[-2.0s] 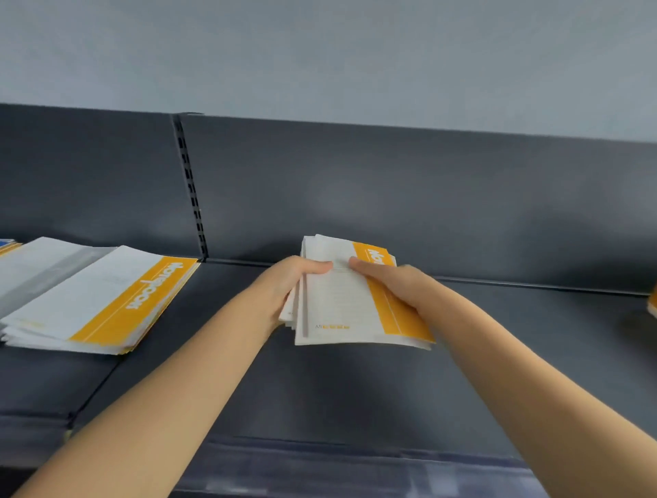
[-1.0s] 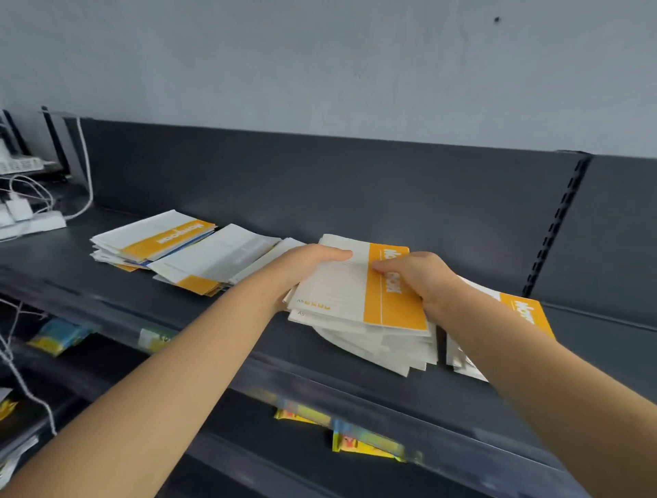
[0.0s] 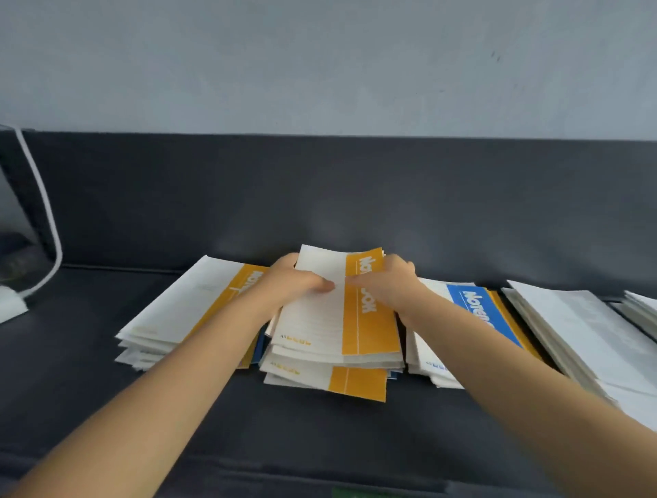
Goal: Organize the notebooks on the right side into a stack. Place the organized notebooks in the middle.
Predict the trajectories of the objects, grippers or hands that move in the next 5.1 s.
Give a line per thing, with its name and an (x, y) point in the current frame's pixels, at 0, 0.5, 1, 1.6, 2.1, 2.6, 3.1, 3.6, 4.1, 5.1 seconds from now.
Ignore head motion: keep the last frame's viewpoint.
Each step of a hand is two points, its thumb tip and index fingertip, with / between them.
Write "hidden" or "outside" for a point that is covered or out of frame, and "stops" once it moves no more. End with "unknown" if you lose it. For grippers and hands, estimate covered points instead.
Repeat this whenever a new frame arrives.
stack of mixed notebooks: (337, 308) (340, 319) (337, 321) (332, 319) (333, 317) (367, 320) (417, 327) (429, 334) stops
stack of yellow, gray and blue notebooks: (195, 313) (195, 313) (195, 313) (195, 313) (195, 313) (195, 313) (195, 313) (195, 313) (214, 316) (330, 327)
left hand: (335, 286)/(328, 268) (329, 281)/(311, 268) (332, 278)/(321, 256) (323, 284)/(310, 261) (327, 291)/(313, 288) (351, 293)/(343, 288) (393, 300)/(391, 298) (360, 275)/(330, 277) (201, 290)/(188, 277) (318, 292)/(293, 279)
right hand: (343, 270)/(373, 260) (340, 284)/(369, 277) (333, 287)/(365, 253) (324, 289)/(347, 254) (319, 294)/(341, 273) (346, 290)/(367, 277) (391, 296)/(407, 281) (395, 281)/(418, 274) (240, 294)/(279, 291) (380, 291)/(392, 306)

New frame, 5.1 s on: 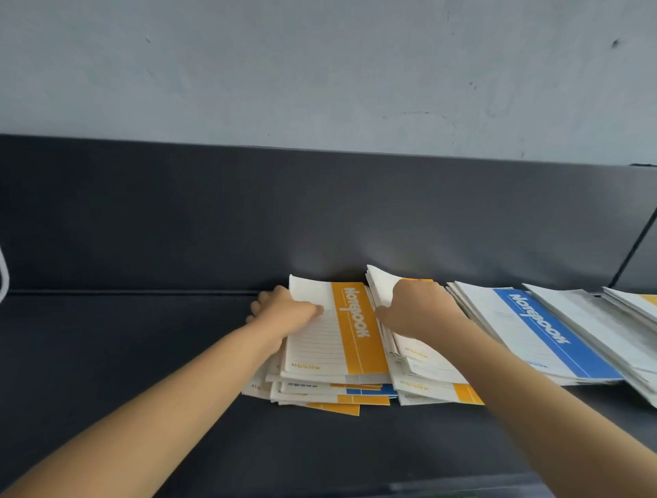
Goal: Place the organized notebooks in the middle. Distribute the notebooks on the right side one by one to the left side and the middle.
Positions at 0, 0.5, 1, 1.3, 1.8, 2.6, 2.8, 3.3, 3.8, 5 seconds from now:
stack of yellow, gray and blue notebooks: (331, 339) (341, 351) stops
yellow and white notebook: (421, 323) (420, 326) (286, 306) (205, 314) (201, 341) (200, 364) (199, 370) (199, 384) hidden hidden
yellow and white notebook: hidden (332, 328) (337, 327) (340, 327) (328, 333) (210, 341) (214, 345) (212, 335) (203, 336) (203, 336)
gray and white notebook: hidden hidden (440, 331) (440, 331) (440, 331) (440, 331) (440, 331) (440, 331) (440, 331) (470, 328)
left hand: (320, 305)/(288, 293) (322, 291)/(319, 287) (261, 300)/(279, 289) (195, 286)/(187, 278) (216, 301)/(202, 278) (189, 309)/(183, 287) (212, 312)/(196, 289) (215, 305)/(192, 283) (300, 314)/(290, 305) (370, 313)/(334, 304)
right hand: (384, 301)/(400, 316) (384, 302)/(389, 303) (255, 297)/(276, 312) (262, 298)/(283, 273) (293, 299)/(306, 313) (277, 305)/(309, 310) (283, 317)/(308, 318) (299, 309)/(305, 323) (344, 280)/(358, 287) (409, 314)/(428, 309)

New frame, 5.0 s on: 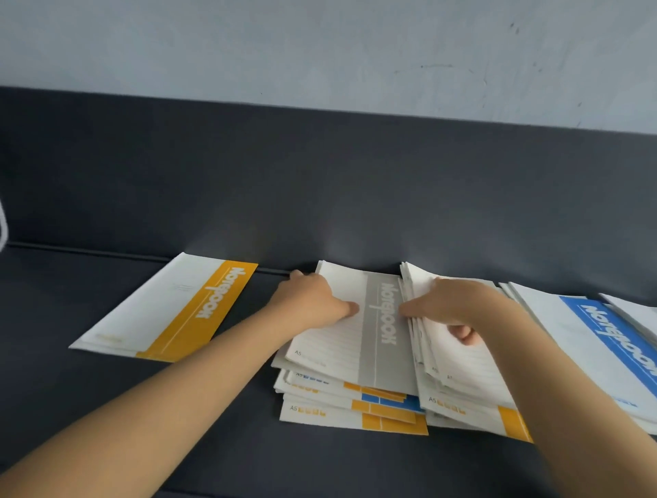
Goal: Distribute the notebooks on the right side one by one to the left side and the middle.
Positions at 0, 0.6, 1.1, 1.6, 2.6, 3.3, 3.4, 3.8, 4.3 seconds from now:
yellow and white notebook: (172, 308) (155, 307) (131, 303) (124, 301) stops
gray and white notebook: (354, 323) (354, 323) (354, 323) (382, 327) hidden hidden hidden hidden hidden
gray and white notebook: (472, 334) (479, 336) (485, 339) (481, 332) (235, 326) (233, 325) (233, 325) (233, 325) hidden
gray and white notebook: hidden hidden hidden hidden (346, 326) (350, 326) (349, 326) (289, 322) (233, 321)
left hand: (356, 303)/(322, 289) (221, 278)/(218, 259) (221, 275)/(208, 271) (328, 290)/(307, 293) (224, 292)/(216, 289) (237, 261)/(245, 261) (240, 265)/(246, 264) (244, 247)/(262, 266) (211, 285)/(221, 258)
right hand: (401, 309)/(429, 306) (416, 307)/(434, 295) (420, 300)/(434, 285) (444, 277)/(451, 291) (256, 286)/(273, 268) (333, 292)/(333, 296) (311, 300)/(331, 301) (273, 251)/(277, 269) (307, 294)/(338, 310)

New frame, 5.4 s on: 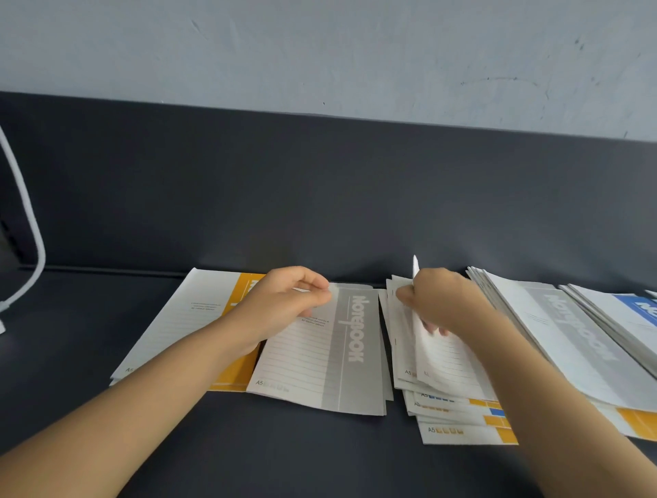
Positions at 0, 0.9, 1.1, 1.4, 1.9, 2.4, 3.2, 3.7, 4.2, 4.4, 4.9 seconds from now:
gray and white notebook: (452, 339) (326, 347) (326, 347) (326, 347) hidden hidden hidden hidden hidden hidden hidden
gray and white notebook: hidden (452, 336) (433, 342) (397, 326) (297, 328) (333, 339) stops
yellow and white notebook: hidden hidden hidden (467, 341) (430, 338) (435, 340) (181, 305) (207, 329) stops
yellow and white notebook: hidden hidden hidden hidden hidden hidden (394, 341) (380, 342) (401, 345) (378, 328) (202, 317)
left hand: (329, 289)/(333, 285) (368, 315)/(364, 289) (410, 317)/(386, 295) (368, 299)/(373, 260) (275, 310)/(279, 278) (403, 318)/(394, 305) (168, 296)/(173, 271) (201, 315)/(199, 260) (390, 335)/(365, 311) (371, 315)/(349, 287) (207, 305)/(195, 274)
right hand: (415, 291)/(428, 314) (437, 319)/(434, 318) (421, 332)/(411, 319) (410, 323)/(396, 298) (351, 340)/(392, 301) (401, 308)/(426, 283) (224, 342)/(252, 302) (324, 302)/(341, 291) (397, 327)/(455, 350) (390, 310)/(430, 327) (236, 309)/(274, 299)

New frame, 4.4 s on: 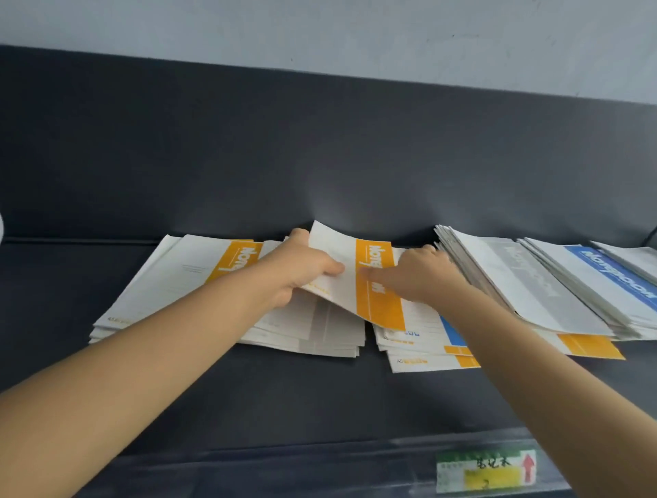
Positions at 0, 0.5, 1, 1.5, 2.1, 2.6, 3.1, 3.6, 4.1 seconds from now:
yellow and white notebook: (351, 277) (179, 271) (164, 289) (187, 290) (187, 290) (187, 290) (187, 290) hidden hidden
yellow and white notebook: hidden hidden hidden hidden (426, 308) (343, 226) (215, 245) (158, 277) (157, 284)
blue and white notebooks: (436, 303) (436, 303) (436, 303) (430, 295) (459, 297) (459, 298) (433, 296) (418, 296) (450, 296)
left hand: (345, 268)/(324, 245) (183, 263)/(169, 235) (207, 286)/(178, 239) (379, 293)/(379, 288) (416, 302)/(412, 305) (308, 222)/(319, 216) (175, 241)/(185, 238) (140, 273)/(121, 256) (337, 283)/(327, 254)
right hand: (362, 263)/(400, 278) (213, 266)/(250, 259) (313, 265)/(335, 253) (368, 300)/(415, 307) (418, 260)/(421, 277) (402, 254)/(406, 252) (377, 278)/(377, 281) (357, 280)/(368, 280) (404, 252)/(407, 247)

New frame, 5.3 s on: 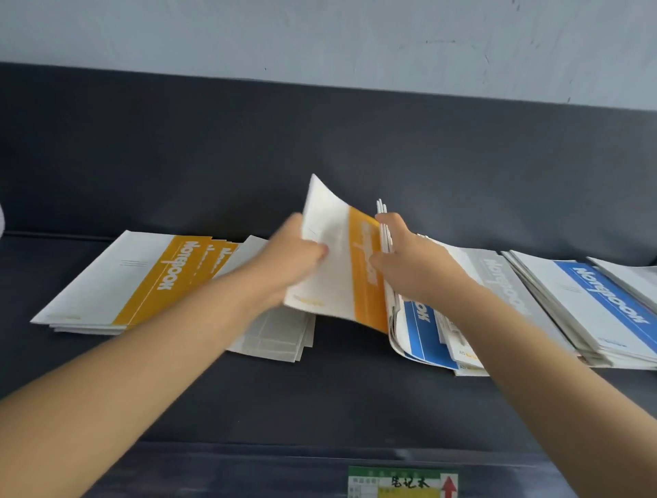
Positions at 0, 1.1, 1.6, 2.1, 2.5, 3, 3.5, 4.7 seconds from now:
yellow and white notebook: (339, 262) (155, 280) stops
blue and white notebooks: (419, 308) (386, 315) stops
gray and white notebook: hidden (480, 290) (480, 290) (480, 290) (487, 289) (362, 252) (258, 291) (300, 290)
left hand: (321, 247)/(323, 229) (137, 281)/(140, 272) (192, 265)/(187, 205) (454, 290)/(408, 244) (493, 264)/(471, 220) (340, 237)/(344, 222) (260, 292)/(253, 239) (484, 277)/(447, 233)
right hand: (378, 247)/(376, 215) (141, 292)/(187, 271) (195, 266)/(231, 239) (476, 272)/(495, 275) (493, 281)/(505, 264) (382, 238)/(404, 205) (297, 271)/(303, 249) (488, 262)/(504, 263)

